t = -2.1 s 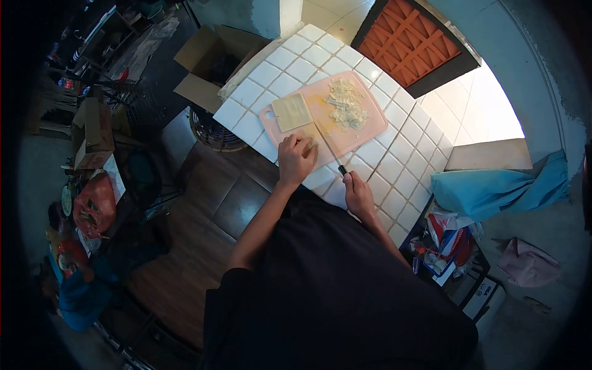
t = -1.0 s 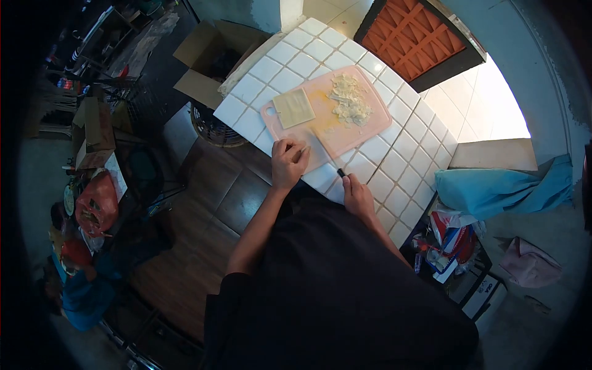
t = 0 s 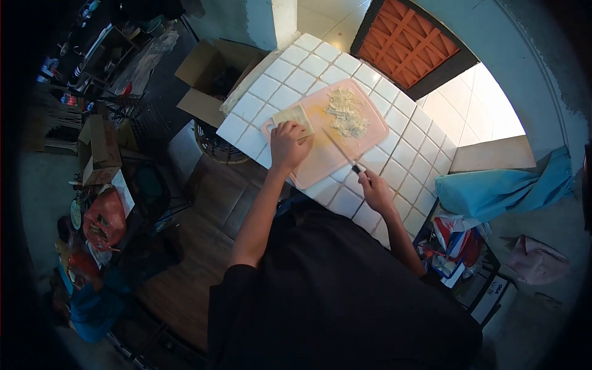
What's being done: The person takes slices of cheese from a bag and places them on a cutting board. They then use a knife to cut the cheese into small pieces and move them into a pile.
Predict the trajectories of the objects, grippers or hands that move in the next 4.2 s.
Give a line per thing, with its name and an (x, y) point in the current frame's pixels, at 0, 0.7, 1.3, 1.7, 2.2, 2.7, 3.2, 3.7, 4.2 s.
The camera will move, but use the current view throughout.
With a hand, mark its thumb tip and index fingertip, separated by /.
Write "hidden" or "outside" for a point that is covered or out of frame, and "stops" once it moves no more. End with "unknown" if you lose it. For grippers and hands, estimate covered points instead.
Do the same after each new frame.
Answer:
black-handled kitchen knife: (346, 156) (343, 162) (358, 146) (361, 144) (345, 156) (333, 168) stops
pale yellow cheese slice: (292, 120) (298, 121) (304, 137) (313, 156) (310, 161) (314, 157) stops
left hand: (308, 137)/(304, 131) (304, 117)/(300, 118) (274, 127)/(281, 128) (295, 156)/(287, 153) (303, 163)/(297, 150) (317, 166)/(309, 146) (321, 170)/(310, 148) stops
right hand: (363, 172)/(364, 180) (358, 179)/(358, 189) (369, 169)/(363, 179) (369, 169)/(361, 178) (356, 181)/(351, 186) (347, 191)/(348, 194) (343, 191)/(346, 193) stops

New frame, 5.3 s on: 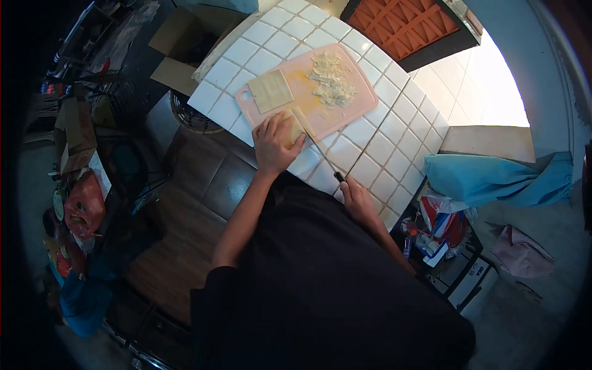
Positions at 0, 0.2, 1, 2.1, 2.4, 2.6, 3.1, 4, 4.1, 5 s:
black-handled kitchen knife: (326, 159) (321, 146) (305, 147) (313, 155) (319, 161) (323, 167) (314, 144) (295, 144) (296, 144) (310, 159)
left hand: (303, 137)/(292, 118) (297, 137)/(288, 121) (293, 137)/(286, 122) (289, 135)/(289, 115) (289, 135)/(290, 115) (289, 135)/(289, 115) (281, 134)/(275, 108) (283, 139)/(286, 117) stops
right hand: (342, 183)/(346, 187) (335, 173)/(337, 179) (315, 170)/(321, 170) (325, 177)/(331, 182) (334, 184)/(340, 190) (339, 189)/(344, 195) (332, 170)/(333, 181) (308, 168)/(316, 169) (308, 168)/(316, 169) (326, 181)/(334, 186)

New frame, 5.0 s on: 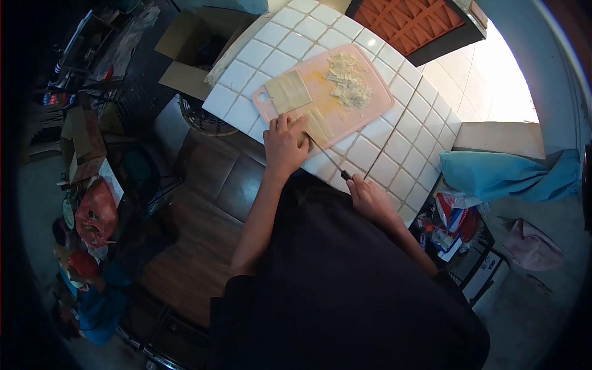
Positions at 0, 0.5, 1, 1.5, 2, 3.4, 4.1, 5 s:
black-handled kitchen knife: (331, 160) (341, 169) (314, 147) (312, 146) (329, 163) (315, 151) (313, 151) (344, 168)
left hand: (304, 141)/(304, 118) (303, 142)/(302, 118) (298, 145)/(293, 115) (302, 146)/(299, 122) (302, 145)/(299, 123) (298, 149)/(294, 127) (297, 149)/(294, 131) (303, 149)/(298, 138)
right hand: (348, 182)/(356, 186) (361, 190)/(366, 196) (331, 165)/(338, 170) (327, 165)/(336, 170) (348, 183)/(355, 188) (331, 171)/(339, 173) (331, 171)/(339, 174) (364, 188)/(370, 188)

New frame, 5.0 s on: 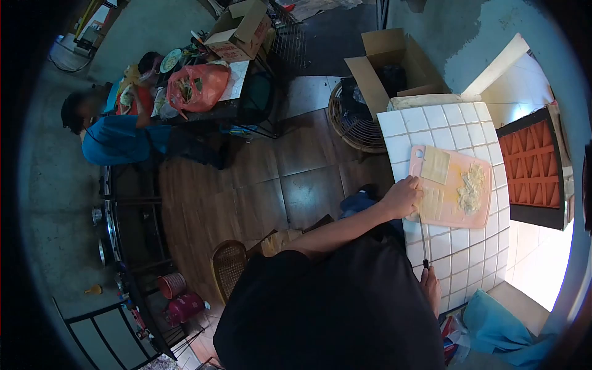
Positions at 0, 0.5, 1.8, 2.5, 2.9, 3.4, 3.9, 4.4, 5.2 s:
black-handled kitchen knife: (425, 245) (449, 242) (473, 220) (470, 216) (467, 215) (464, 212) (448, 193) (432, 184) (463, 181)
left hand: (415, 209)/(419, 199) (414, 209)/(421, 195) (411, 213)/(421, 195) (416, 213)/(420, 193) (419, 209)/(420, 200) (418, 206)/(420, 193) (425, 202)/(421, 198) (425, 204)/(423, 198) (428, 189)/(422, 186)
right hand: (426, 269)/(426, 273) (444, 265)/(434, 275) (456, 236)/(448, 232) (454, 235)/(447, 229) (450, 236)/(447, 228) (453, 233)/(444, 233) (433, 215)/(436, 213) (427, 208)/(430, 205) (448, 202)/(449, 205)

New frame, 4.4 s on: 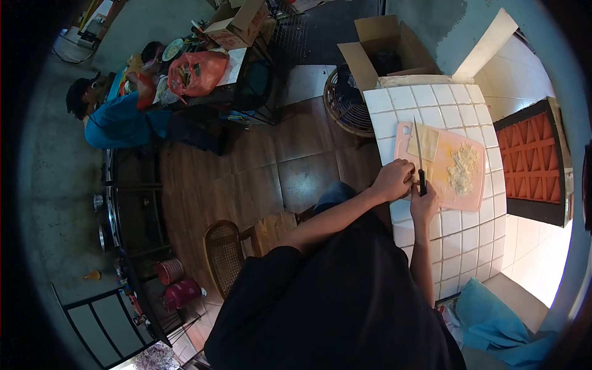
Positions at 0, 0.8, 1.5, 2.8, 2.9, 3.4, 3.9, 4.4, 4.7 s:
black-handled kitchen knife: (420, 161) (453, 159) (430, 172) (431, 157) (440, 155) (430, 178) (411, 195) (412, 193) (411, 210)
pale yellow cheese slice: (416, 176) (416, 176) (415, 177) (424, 168) (428, 166) (437, 171) stops
left hand: (411, 180)/(410, 173) (414, 164)/(409, 161) (400, 163)/(395, 161) (407, 177)/(403, 172) (417, 178)/(411, 173) (409, 183)/(410, 172) (408, 179)/(409, 174) (407, 179)/(409, 172) (407, 178)/(408, 169)
right hand: (415, 185)/(419, 182) (437, 180)/(439, 184) (417, 191)/(433, 186) (428, 179)/(434, 177) (435, 174)/(440, 176) (431, 202)/(426, 211) (414, 219)/(410, 225) (414, 219)/(410, 226) (416, 232)/(410, 240)

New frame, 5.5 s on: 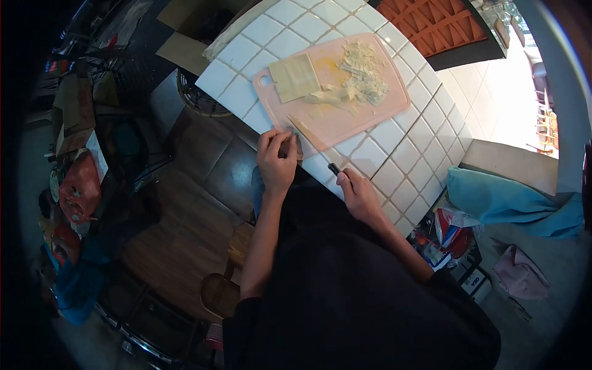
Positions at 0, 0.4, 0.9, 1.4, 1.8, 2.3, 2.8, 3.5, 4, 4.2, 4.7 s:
black-handled kitchen knife: (319, 152) (315, 154) (325, 161) (379, 128) (381, 134) stops
pale yellow cheese slice: (333, 96) (333, 96) (333, 96) (333, 96) (333, 96) (333, 96) (341, 94) (346, 93) (334, 96) (321, 99) (303, 107)
left hand: (294, 141)/(288, 135) (292, 140)/(288, 134) (290, 139)/(284, 136) (311, 128)/(303, 121) (311, 129)/(308, 125) (324, 119)/(324, 112) (334, 112)/(337, 103) (338, 105)/(339, 94) (324, 106)/(325, 93) (302, 109)/(302, 97) (304, 111)/(301, 96)
right hand: (341, 174)/(342, 182) (336, 176)/(342, 181) (348, 181)/(347, 190) (384, 161)/(377, 164) (384, 162)/(381, 161) stops

